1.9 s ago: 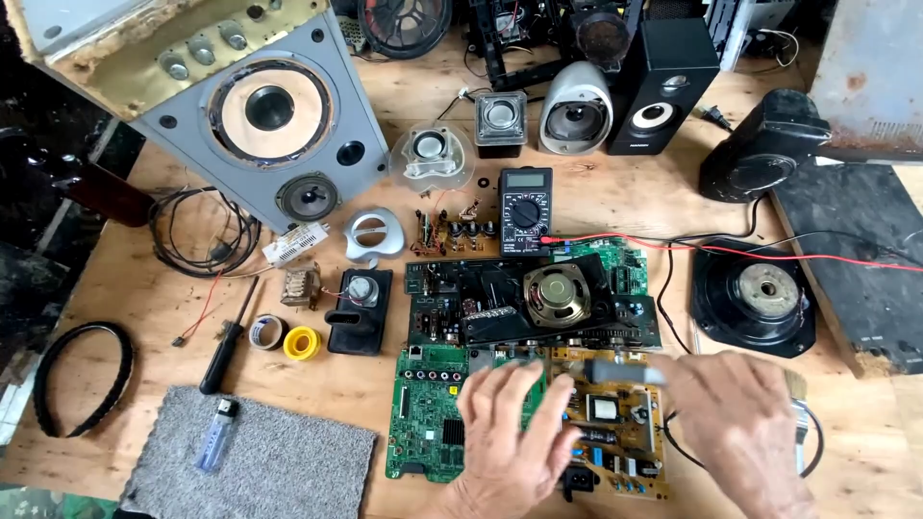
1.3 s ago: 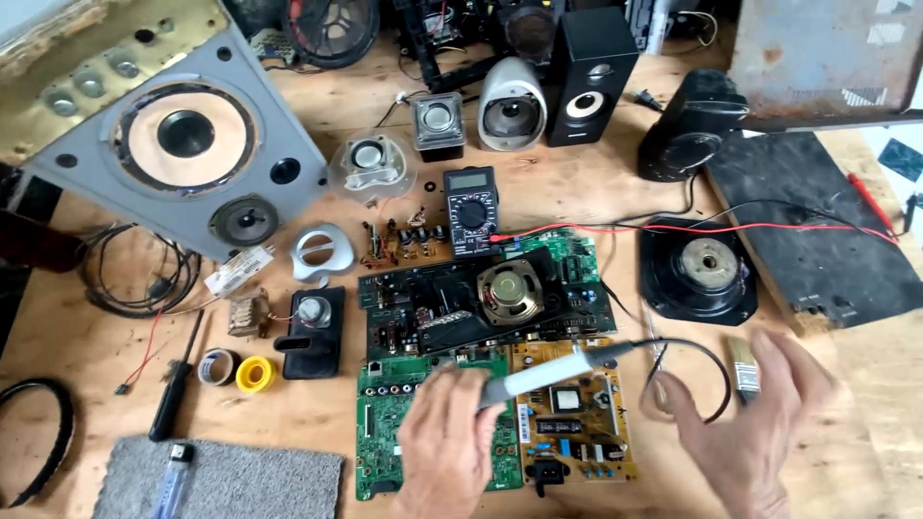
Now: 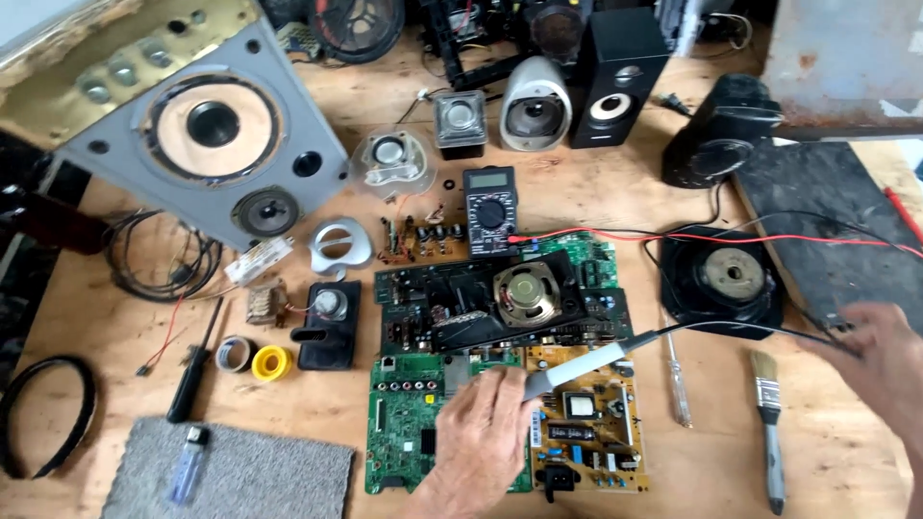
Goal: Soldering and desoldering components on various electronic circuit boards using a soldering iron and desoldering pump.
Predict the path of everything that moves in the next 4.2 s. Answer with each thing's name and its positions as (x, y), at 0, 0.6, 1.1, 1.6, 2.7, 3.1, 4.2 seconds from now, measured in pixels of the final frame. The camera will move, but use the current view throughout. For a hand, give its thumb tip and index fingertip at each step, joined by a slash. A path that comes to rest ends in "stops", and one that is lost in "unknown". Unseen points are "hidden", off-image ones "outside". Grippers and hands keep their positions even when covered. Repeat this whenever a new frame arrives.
grey and white soldering iron: (551, 378) (594, 393) (596, 342) (598, 292) (635, 290) (647, 264) (637, 267)
left hand: (537, 393)/(522, 374) (565, 395)/(558, 377) (503, 387)/(493, 326) (436, 338)/(432, 310) (476, 356)/(427, 293) (474, 354)/(424, 280) (434, 328)/(436, 300)
right hand: (803, 347)/(848, 312) (660, 464)/(626, 409) (586, 353)/(561, 324) (581, 291)/(567, 291) (601, 291)/(595, 271) (621, 264)/(615, 238) (622, 264)/(607, 241)

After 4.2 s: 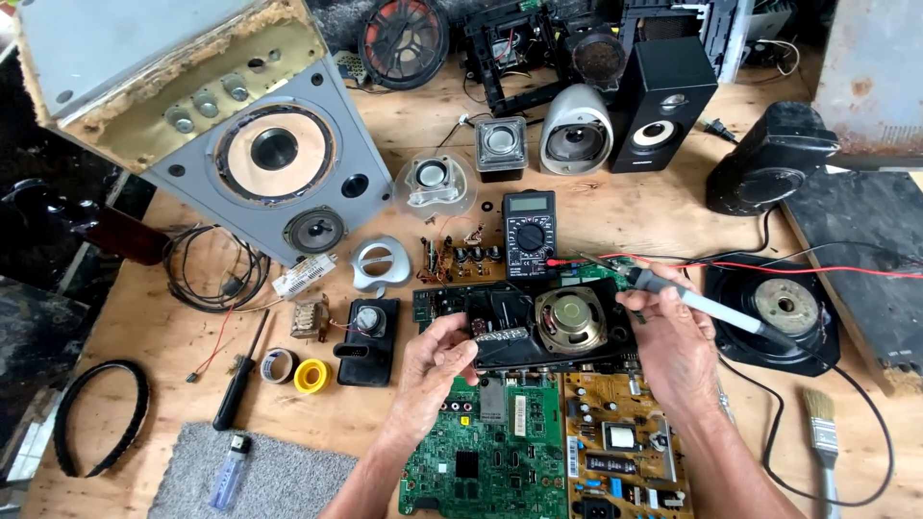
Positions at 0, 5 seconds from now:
grey and white soldering iron: (687, 298) (686, 349)
black speaker panel with driver and small circuit board: (545, 324) (541, 360)
left hand: (474, 351)/(476, 322) (497, 386)/(476, 320)
right hand: (671, 294)/(654, 270) (669, 369)/(648, 327)

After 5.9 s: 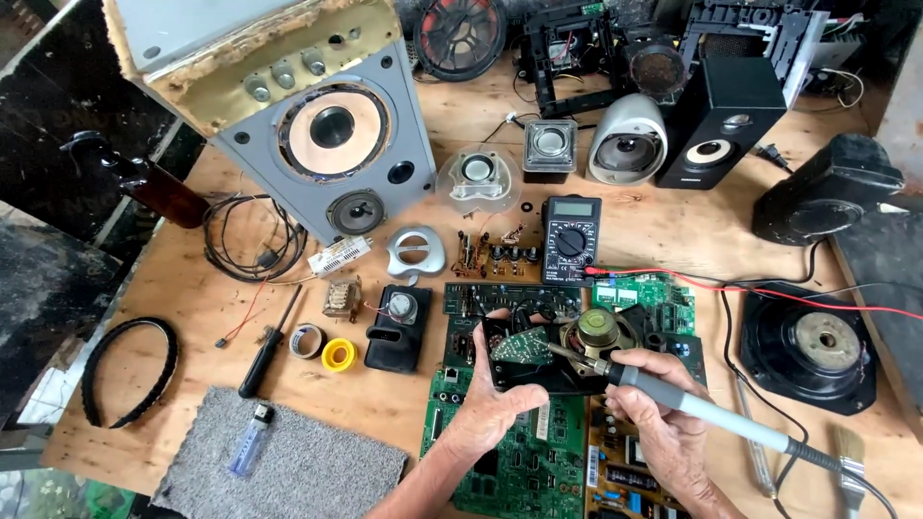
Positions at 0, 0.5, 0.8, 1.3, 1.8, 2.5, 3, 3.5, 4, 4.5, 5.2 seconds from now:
grey and white soldering iron: (685, 402) (674, 393) (673, 388) (680, 390) (673, 386) (675, 387) (678, 387) (673, 391) (665, 387) (664, 387) (658, 386)
left hand: (539, 394)/(486, 320) (540, 391)/(483, 325) (543, 392)/(489, 319) (543, 390)/(499, 315) (543, 389)/(505, 315) (541, 398)/(484, 327) (552, 396)/(506, 312) (548, 396)/(493, 325) (548, 398)/(485, 333) (552, 399)/(496, 323) (557, 396)/(516, 320)
right hand: (621, 386)/(621, 357) (614, 378)/(611, 350) (614, 373)/(610, 347) (621, 375)/(616, 349) (614, 371)/(610, 343) (613, 372)/(609, 346) (616, 372)/(612, 346) (612, 378)/(609, 351) (606, 376)/(601, 348) stops

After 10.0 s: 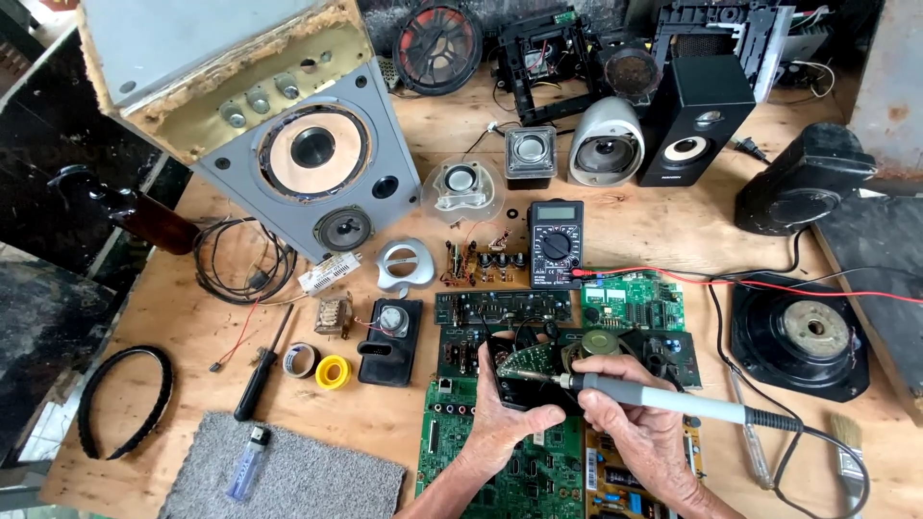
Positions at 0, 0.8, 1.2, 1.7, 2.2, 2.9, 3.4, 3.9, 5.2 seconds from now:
grey and white soldering iron: (643, 395) (704, 415) (699, 402) (701, 427) (695, 427) (698, 424) (700, 426) (700, 433) (702, 437)
black speaker panel with driver and small circuit board: (568, 366) (559, 365) (572, 374) (592, 383) (595, 384) (595, 384) (595, 384) (596, 389) (598, 394)
left hand: (557, 406)/(517, 329) (544, 406)/(479, 340) (558, 414)/(535, 347) (583, 427)/(558, 362) (590, 426)/(543, 361) (589, 427)/(539, 359) (589, 427)/(532, 357) (587, 433)/(523, 366) (597, 446)/(551, 356)
right hand: (587, 392)/(579, 367) (643, 409)/(638, 369) (650, 403)/(637, 369) (632, 421)/(635, 386) (630, 419)/(632, 385) (633, 418)/(636, 386) (632, 419)/(635, 388) (631, 424)/(637, 391) (633, 430)/(636, 397)

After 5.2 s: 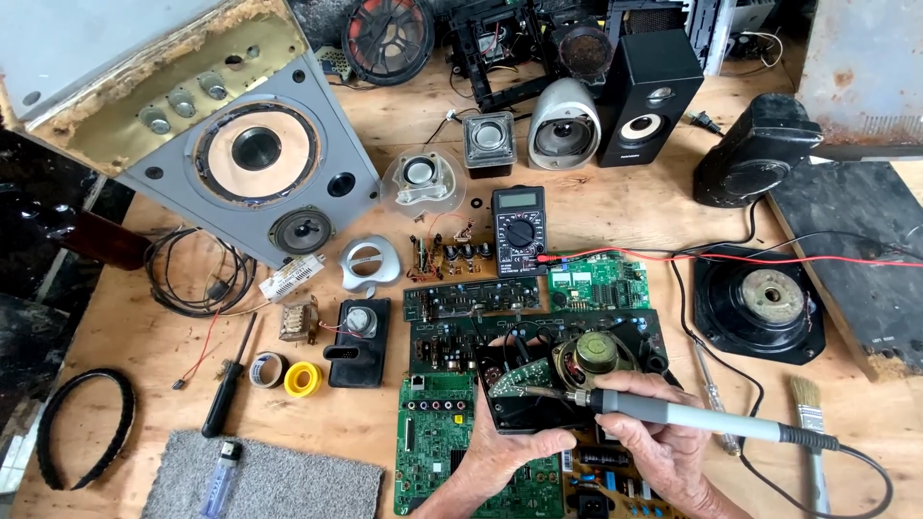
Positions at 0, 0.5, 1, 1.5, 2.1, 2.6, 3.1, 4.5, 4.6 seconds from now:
black speaker panel with driver and small circuit board: (567, 379) (560, 375) (553, 372) stops
left hand: (567, 431)/(519, 345) (558, 422)/(510, 351) (553, 417)/(484, 360) (557, 418)/(518, 345) (553, 416)/(481, 357) (555, 415)/(504, 344) (549, 415)/(471, 369) (553, 415)/(499, 350) (551, 415)/(478, 366)

